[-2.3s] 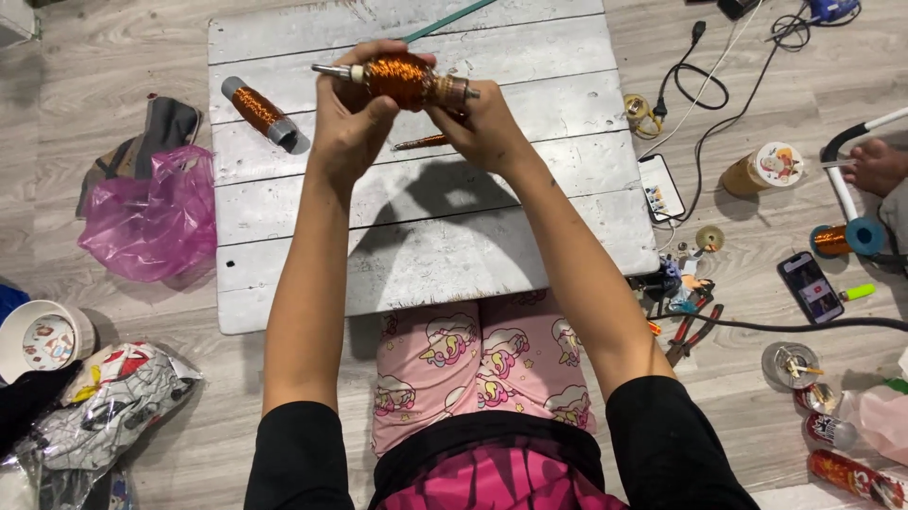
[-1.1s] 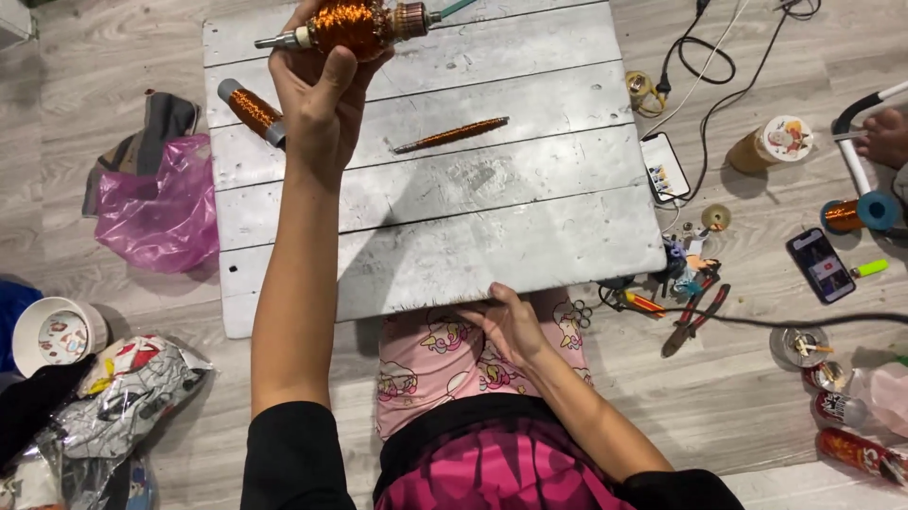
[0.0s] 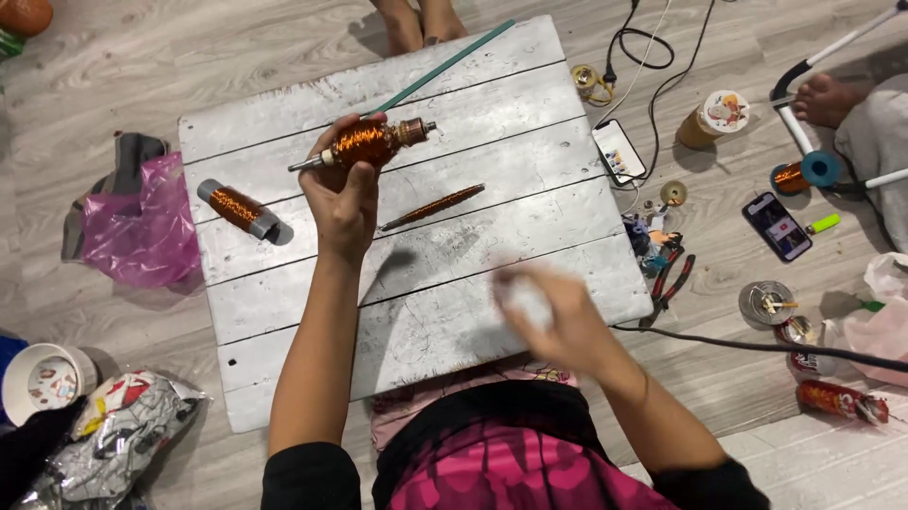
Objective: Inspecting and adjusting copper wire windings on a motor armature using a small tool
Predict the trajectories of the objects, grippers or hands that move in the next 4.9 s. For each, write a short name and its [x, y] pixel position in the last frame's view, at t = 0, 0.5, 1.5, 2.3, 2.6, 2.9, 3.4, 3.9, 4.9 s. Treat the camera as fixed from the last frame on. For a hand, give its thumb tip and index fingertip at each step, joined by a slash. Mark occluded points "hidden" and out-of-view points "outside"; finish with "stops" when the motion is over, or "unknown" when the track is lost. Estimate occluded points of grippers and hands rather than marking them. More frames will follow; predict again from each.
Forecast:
copper-wound motor armature: [365, 144] [367, 141] [379, 133] [387, 149] [373, 122] [394, 161] [362, 169] [384, 157] [378, 181]
thin rod wrapped in copper wire: [433, 207] [433, 207] [432, 197] [429, 186] [429, 186] [429, 186] [429, 186] [429, 186] hidden
left hand: [368, 161]/[357, 113] [385, 158]/[351, 112] [399, 154]/[377, 113] [392, 177]/[387, 126] [383, 137]/[369, 102] [416, 175]/[400, 138] [353, 191]/[359, 144] [401, 168]/[379, 130] [385, 206]/[383, 157]
right hand: [502, 308]/[492, 271] [396, 167]/[387, 178] [434, 159]/[416, 157] [426, 158]/[415, 163] [405, 198]/[389, 199] [432, 157]/[412, 158] [409, 177]/[406, 189] [412, 188]/[410, 197] [416, 185]/[399, 175]

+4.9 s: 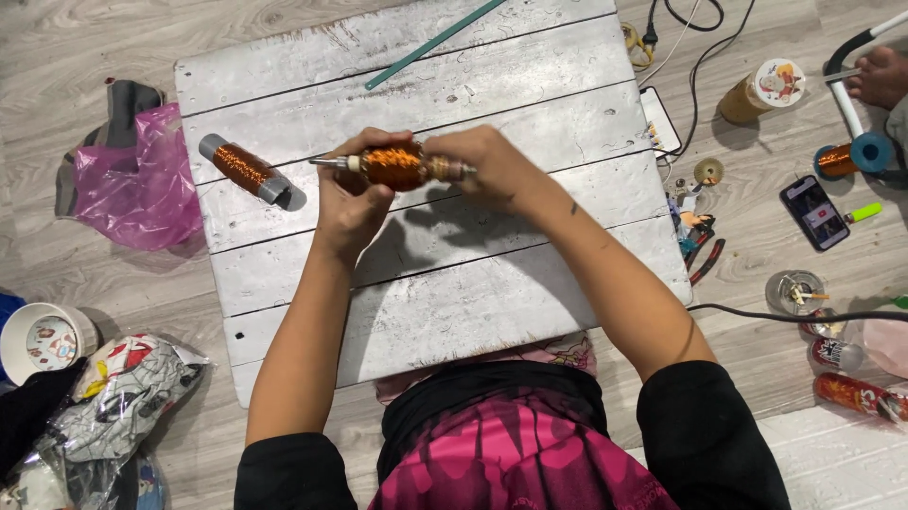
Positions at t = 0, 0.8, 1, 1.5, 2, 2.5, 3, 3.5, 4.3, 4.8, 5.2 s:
copper-wound motor armature: [394, 166] [301, 108] [275, 100] [80, 104] [178, 94] [305, 100] [374, 119] [403, 134] [428, 167] [390, 135] [393, 125]
left hand: [403, 197]/[399, 136] [287, 139]/[259, 91] [262, 135]/[234, 86] [81, 151]/[68, 91] [177, 131]/[129, 86] [317, 121]/[281, 78] [395, 137]/[367, 100] [424, 148]/[403, 110] [433, 189]/[424, 146] [394, 151]/[377, 113] [409, 143]/[387, 111]
right hand: [431, 163]/[412, 152] [419, 187]/[402, 148] [430, 178]/[410, 141] [471, 97]/[461, 99] [480, 114]/[472, 75] [665, 125]/[523, 4] [413, 155]/[422, 124] [438, 145]/[425, 140] [449, 120]/[433, 124] [426, 166]/[429, 175] [427, 166]/[420, 169]

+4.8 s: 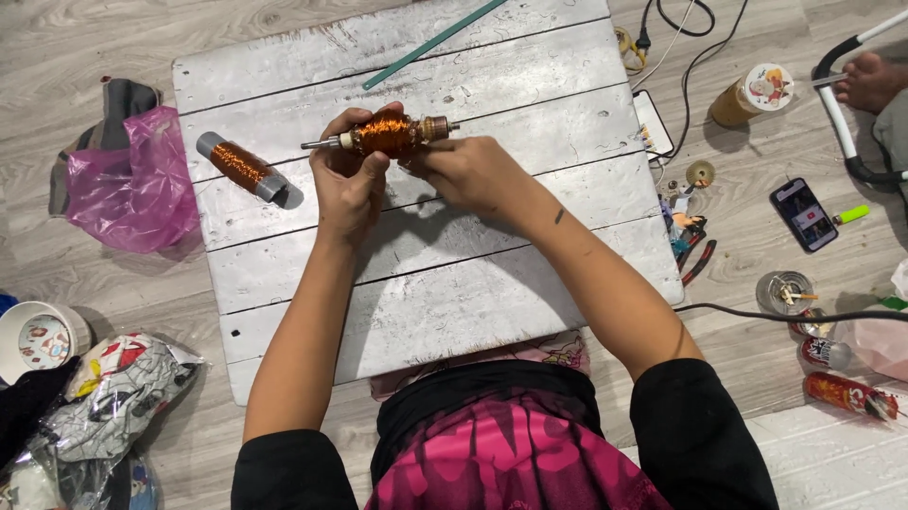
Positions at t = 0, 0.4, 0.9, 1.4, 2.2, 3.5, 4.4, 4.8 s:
copper-wound motor armature: [386, 135] [389, 124] [432, 190] [367, 130] [393, 135] [402, 152] [382, 126] [417, 172]
thin rod wrapped in copper wire: [450, 175] [450, 175] [473, 183] [426, 198] [432, 198] [443, 194] [440, 229] [440, 196]
left hand: [390, 150]/[373, 113] [405, 143]/[383, 110] [432, 212]/[431, 175] [357, 151]/[347, 104] [415, 146]/[394, 112] [406, 181]/[403, 137] [399, 150]/[380, 108] [415, 202]/[417, 161]
right hand: [422, 166]/[425, 175] [423, 166]/[415, 169] [473, 117]/[461, 128] [423, 160]/[417, 165] [444, 154]/[431, 156] [436, 143]/[421, 138] [410, 187]/[399, 183] [448, 122]/[435, 125]

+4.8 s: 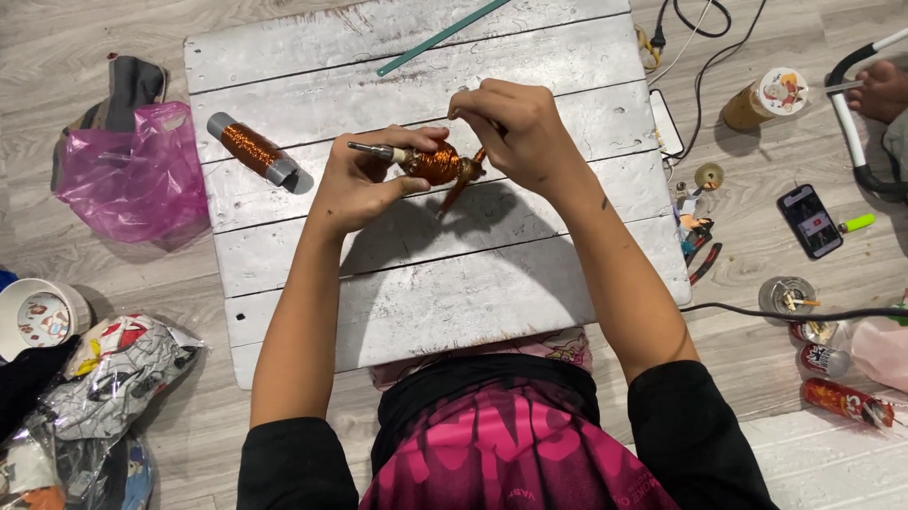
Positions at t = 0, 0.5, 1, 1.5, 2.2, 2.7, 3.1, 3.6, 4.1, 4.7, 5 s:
copper-wound motor armature: [431, 162] [384, 105] [424, 151] [407, 157] [382, 108] [410, 146] [414, 155] [405, 125] [390, 104] [425, 176] [395, 135]
thin rod wrapped in copper wire: [461, 184] [431, 227] [478, 224] [495, 202] [466, 179] [454, 170] [482, 193] [477, 208] [488, 187] [503, 160] [495, 137]
left hand: [428, 192]/[432, 151] [395, 127]/[372, 83] [433, 173]/[426, 143] [392, 183]/[393, 140] [395, 122]/[367, 68] [396, 141]/[414, 109] [397, 152]/[411, 115] [381, 141]/[376, 100] [400, 128]/[373, 99] [421, 199]/[405, 167] [399, 160]/[369, 127]
right hand: [465, 112]/[453, 114] [408, 188]/[394, 180] [456, 115]/[436, 112] [442, 114]/[428, 117] [419, 172]/[405, 166] [454, 124]/[435, 123] [460, 105]/[441, 104] [433, 129]/[420, 128] [431, 167]/[420, 163] [448, 125]/[433, 125] [408, 168]/[395, 169]

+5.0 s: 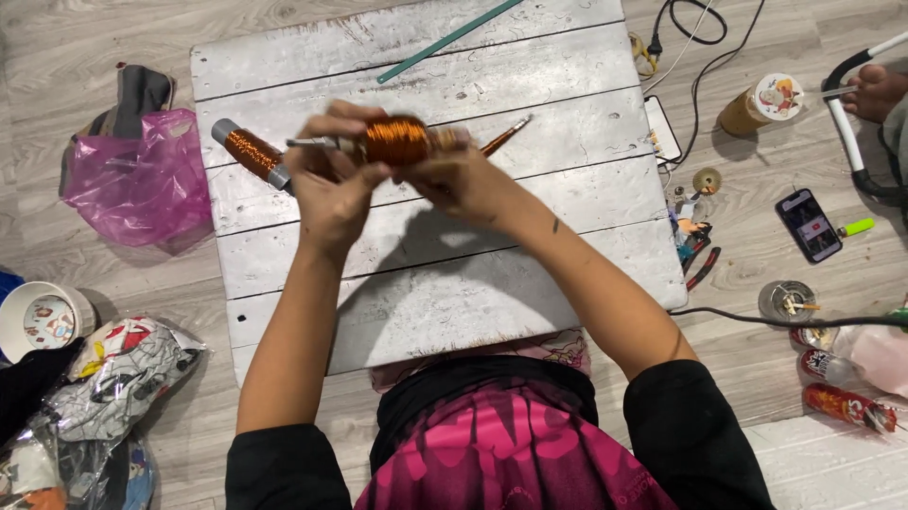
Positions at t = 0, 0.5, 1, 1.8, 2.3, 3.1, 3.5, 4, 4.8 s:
copper-wound motor armature: [396, 140] [416, 183] [397, 119] [417, 156] [385, 106] [427, 176] [380, 92] [431, 168] [429, 166]
thin rod wrapped in copper wire: [494, 144] [443, 220] [454, 203] [451, 223] [434, 217] [462, 158] [418, 183] [488, 189] [463, 155]
left hand: [399, 164]/[371, 133] [414, 212]/[393, 179] [406, 140]/[385, 115] [420, 182]/[404, 154] [394, 136]/[366, 105] [419, 200]/[403, 171] [382, 119]/[352, 87] [420, 193]/[406, 162] [421, 191]/[409, 161]
right hand: [409, 173]/[396, 175] [428, 134]/[424, 141] [450, 152]/[438, 155] [447, 133]/[431, 138] [407, 192]/[396, 197] [450, 82]/[446, 90] [416, 173]/[403, 176] [440, 115]/[434, 125] [436, 120]/[429, 126]

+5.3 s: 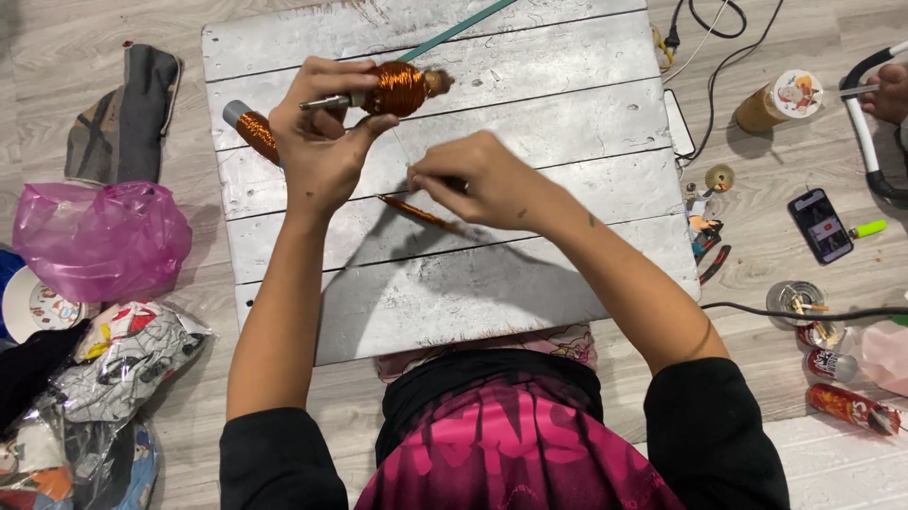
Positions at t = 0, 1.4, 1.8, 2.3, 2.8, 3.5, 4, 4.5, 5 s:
copper-wound motor armature: [394, 89] [399, 122] [424, 139] [417, 113] [433, 177] [420, 151] [433, 168] [445, 190] [440, 177]
thin rod wrapped in copper wire: [424, 215] [457, 205] [473, 235] [471, 232] [480, 225] [445, 221] [457, 208] [460, 213] [458, 222]
left hand: [401, 121]/[373, 84] [382, 152]/[361, 113] [421, 163]/[410, 132] [414, 142]/[386, 106] [424, 204]/[411, 175] [420, 168]/[409, 138] [424, 185]/[417, 155] [435, 212]/[429, 179] [423, 202]/[402, 171]
right hand: [421, 181]/[409, 189] [431, 153]/[425, 161] [451, 139]/[438, 142] [426, 191]/[416, 198] [459, 117]/[448, 128] [450, 183]/[440, 185] [463, 163]/[462, 176] [468, 148]/[456, 152] [441, 174]/[437, 177]

